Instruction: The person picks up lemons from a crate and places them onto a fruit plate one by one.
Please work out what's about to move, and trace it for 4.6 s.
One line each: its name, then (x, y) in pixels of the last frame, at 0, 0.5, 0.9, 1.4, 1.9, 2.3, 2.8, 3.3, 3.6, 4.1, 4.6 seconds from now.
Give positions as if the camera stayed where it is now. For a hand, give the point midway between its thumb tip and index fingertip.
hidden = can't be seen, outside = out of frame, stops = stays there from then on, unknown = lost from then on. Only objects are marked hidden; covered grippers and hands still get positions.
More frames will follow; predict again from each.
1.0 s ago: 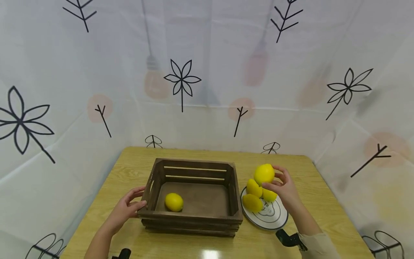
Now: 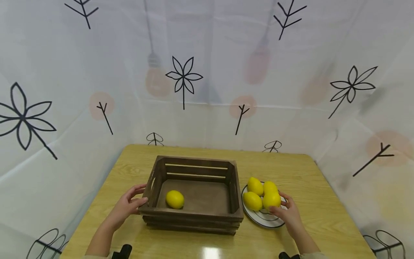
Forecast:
right hand: (280, 201) (277, 205) (279, 203) (286, 192) (285, 185) (280, 178) (273, 170) (265, 167) (258, 163) (248, 158) (236, 154)

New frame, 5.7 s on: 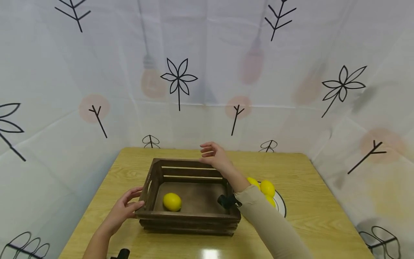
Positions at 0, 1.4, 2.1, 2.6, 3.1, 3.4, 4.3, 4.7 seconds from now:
yellow lemon: (172, 202) (172, 202) (172, 202) (169, 200) (169, 195) (164, 187) (166, 157) (175, 150)
right hand: (205, 153) (175, 171) (174, 191) (174, 199) (174, 195) (169, 186) (173, 156) (183, 149)

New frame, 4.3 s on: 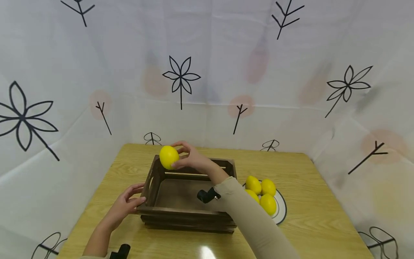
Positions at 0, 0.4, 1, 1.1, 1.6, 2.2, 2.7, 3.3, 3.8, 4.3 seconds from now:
yellow lemon: (169, 158) (179, 151) (199, 148) (202, 148) (219, 150) (234, 153) (245, 158) (267, 172) (282, 182) hidden
right hand: (176, 157) (186, 150) (207, 147) (210, 147) (227, 150) (243, 153) (254, 158) (275, 171) (291, 183) unknown

